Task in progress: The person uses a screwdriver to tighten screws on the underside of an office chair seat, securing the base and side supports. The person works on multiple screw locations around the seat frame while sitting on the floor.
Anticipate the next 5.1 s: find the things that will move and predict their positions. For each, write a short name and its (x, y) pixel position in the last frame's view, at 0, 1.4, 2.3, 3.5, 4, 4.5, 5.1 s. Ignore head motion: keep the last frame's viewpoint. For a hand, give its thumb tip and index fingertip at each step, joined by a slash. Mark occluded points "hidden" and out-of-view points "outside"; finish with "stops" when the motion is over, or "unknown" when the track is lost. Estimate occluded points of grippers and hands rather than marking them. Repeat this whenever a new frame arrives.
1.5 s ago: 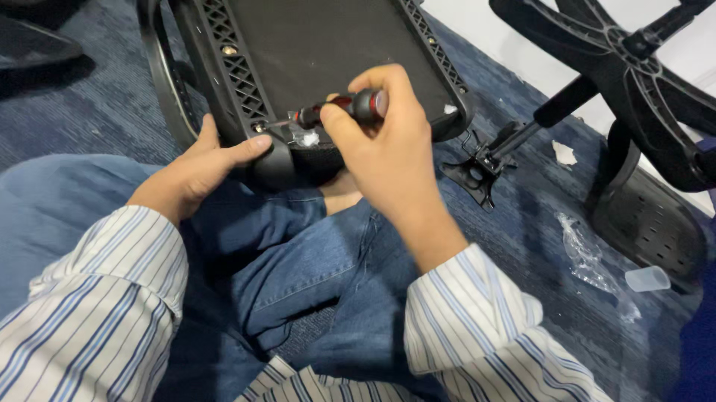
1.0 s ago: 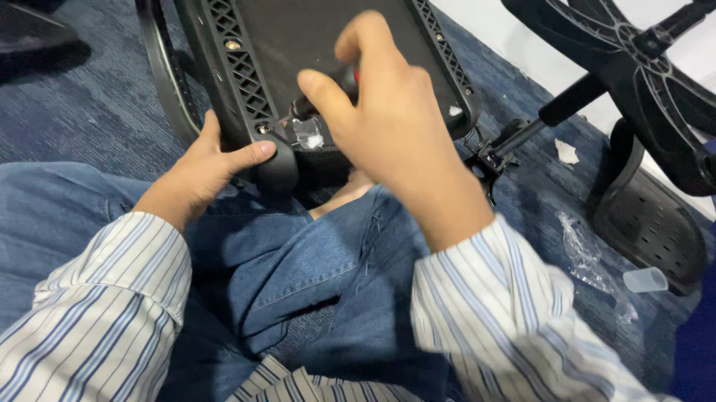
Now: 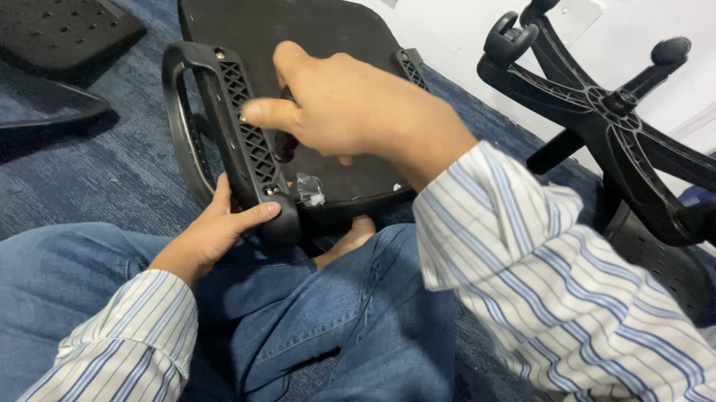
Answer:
red and black screwdriver: (288, 138) (302, 144) (297, 144) (270, 125) (279, 133) (280, 126) (261, 128)
left hand: (276, 208)/(250, 168) (276, 209)/(250, 175) (283, 212)/(257, 172) (283, 162)/(282, 141) (290, 160)/(293, 138) (294, 157)/(294, 128) (287, 149)/(287, 130)
right hand: (266, 109)/(299, 91) (298, 103)/(304, 108) (273, 63)/(290, 113) outside/(249, 75) (236, 20)/(263, 87) (248, 16)/(262, 71) (240, 9)/(245, 81)

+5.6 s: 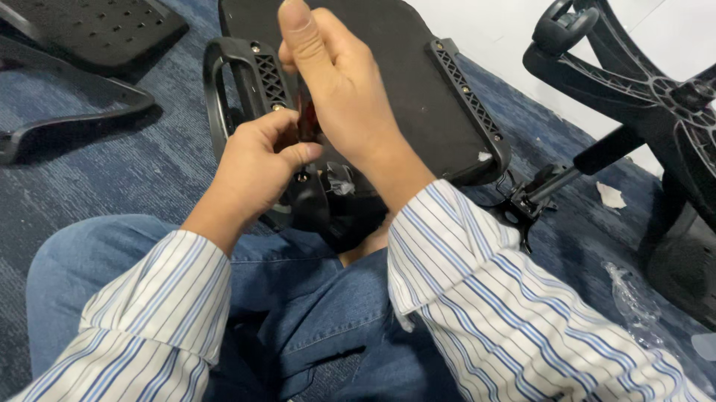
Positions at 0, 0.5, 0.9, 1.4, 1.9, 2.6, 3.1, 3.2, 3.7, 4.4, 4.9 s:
red and black screwdriver: (308, 118) (301, 124) (303, 123) (307, 124) (314, 126) (306, 124) (322, 126) (323, 127) (315, 124) (313, 124) (314, 131)
left hand: (318, 151)/(317, 138) (319, 152)/(316, 131) (320, 150)/(316, 134) (330, 150)/(321, 131) (327, 147)/(318, 126) (324, 145)/(315, 121) (329, 151)/(320, 125) (329, 152)/(321, 128) (332, 148)/(321, 123) (330, 151)/(320, 125) (328, 151)/(319, 130)
right hand: (290, 17)/(294, 68) (284, 104)/(288, 69) (276, 78)/(309, 63) (288, 81)/(325, 71) (295, 93)/(316, 83) (292, 96)/(315, 75) (314, 92)/(339, 82) (315, 94)/(331, 77) (303, 92)/(327, 74) (322, 116)/(307, 99) (311, 120)/(316, 94)

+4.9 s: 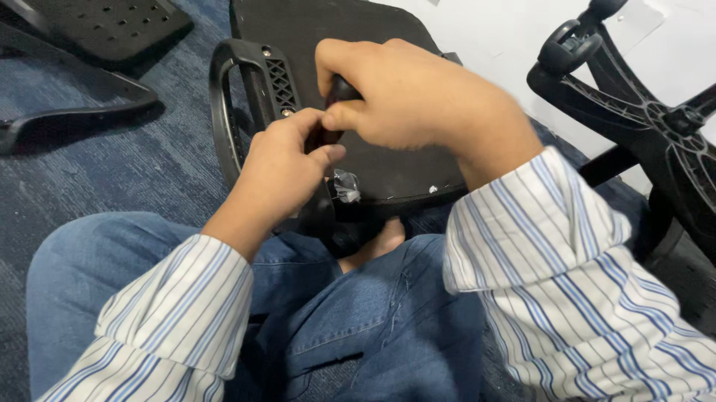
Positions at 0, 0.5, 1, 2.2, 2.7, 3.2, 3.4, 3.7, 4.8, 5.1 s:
red and black screwdriver: (329, 133) (331, 131) (324, 135) (324, 135) (323, 132) (334, 130) (333, 134) (328, 132) (315, 113) (328, 112)
right hand: (328, 122)/(333, 97) (332, 111)/(346, 86) (323, 117)/(331, 91) (325, 116)/(335, 92) (317, 106)/(331, 84) (319, 88)/(347, 80) (348, 125)/(341, 114) (315, 99)/(341, 69) (326, 124)/(324, 90) (324, 128)/(320, 89)

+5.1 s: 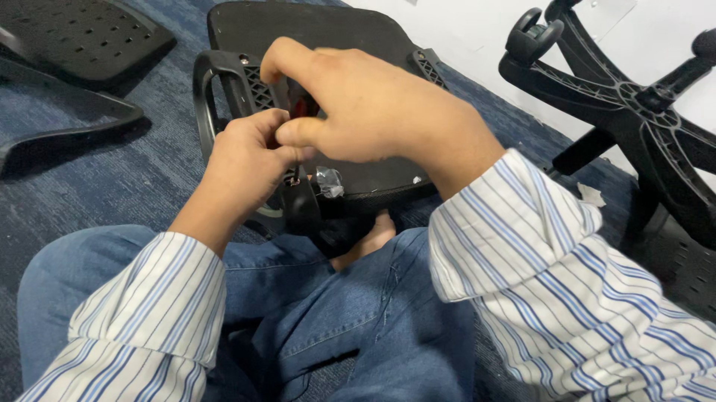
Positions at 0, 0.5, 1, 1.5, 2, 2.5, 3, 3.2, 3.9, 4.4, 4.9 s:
red and black screwdriver: (298, 112) (299, 134) (297, 141) (300, 137) (300, 137) (293, 105) (295, 125) (296, 118) (293, 127) (310, 125) (311, 128)
left hand: (311, 153)/(305, 141) (317, 157)/(311, 140) (316, 162)/(315, 139) (318, 166)/(313, 145) (318, 160)/(311, 139) (276, 198)/(258, 162) (271, 183)/(246, 166) (292, 189)/(246, 153) stops
right hand: (292, 127)/(285, 89) (292, 110)/(303, 88) (299, 118)/(304, 91) (304, 128)/(292, 108) (297, 137)/(302, 111) (296, 111)/(276, 74) (281, 105)/(270, 68) (292, 108)/(274, 58) (299, 111)/(279, 79) (321, 93)/(324, 63) (320, 100)/(324, 67)

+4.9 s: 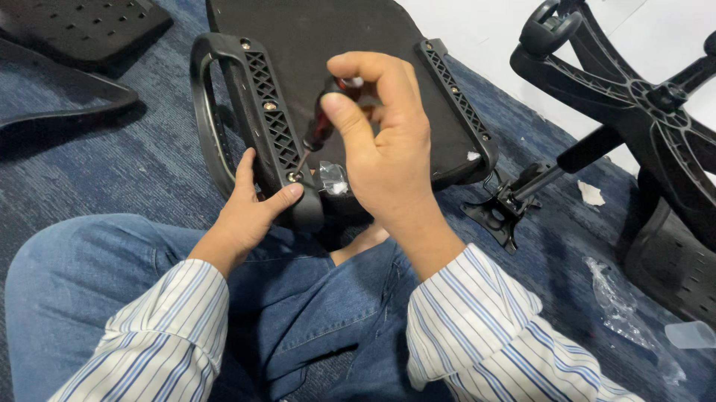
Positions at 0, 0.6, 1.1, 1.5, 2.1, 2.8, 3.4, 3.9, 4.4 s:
red and black screwdriver: (320, 126) (300, 121) (390, 108) (390, 137) (361, 121) (340, 127) (294, 128) (287, 121) (278, 125)
left hand: (297, 189)/(251, 151) (295, 190)/(251, 151) (289, 169)/(289, 152) (290, 164)/(286, 156) (295, 189)/(288, 159) (297, 190)/(291, 160) (297, 192)/(290, 164) (298, 187)/(286, 165) (296, 190)/(282, 162)
right hand: (330, 98)/(336, 64) (306, 129)/(297, 82) (412, 87)/(429, 53) (414, 115)/(428, 80) (396, 101)/(416, 66) (365, 110)/(373, 81) (301, 110)/(279, 77) (278, 132)/(258, 88) (268, 140)/(254, 105)

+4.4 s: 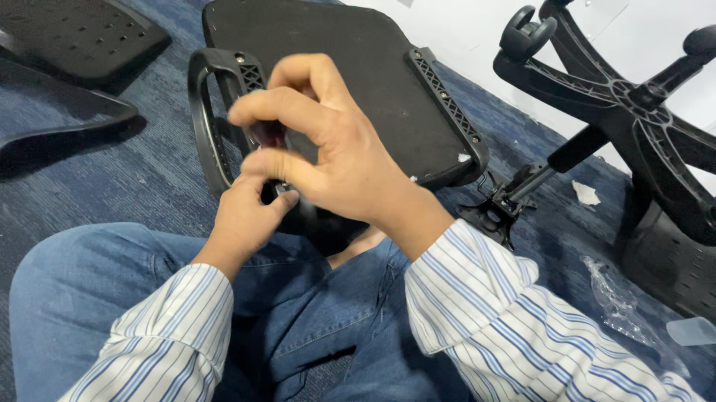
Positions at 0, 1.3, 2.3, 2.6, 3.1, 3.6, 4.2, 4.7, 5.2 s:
red and black screwdriver: (271, 136) (299, 128) (284, 171) (282, 156) (332, 149) (380, 142) (382, 165) (382, 177) (385, 189)
left hand: (292, 198)/(278, 171) (291, 196)/(281, 171) (290, 192)/(271, 163) (294, 191)/(280, 165) (288, 189)/(275, 153) (284, 180)/(285, 178) (291, 177)/(291, 169) (283, 180)/(281, 173) (274, 167)/(272, 161)
right hand: (261, 151)/(247, 118) (298, 104)/(298, 77) (281, 179)/(262, 172) (283, 148)/(284, 127) (296, 191)/(258, 166) (391, 147)/(396, 114) (409, 155)/(422, 127) (410, 164)/(424, 140) (433, 125)/(434, 119)

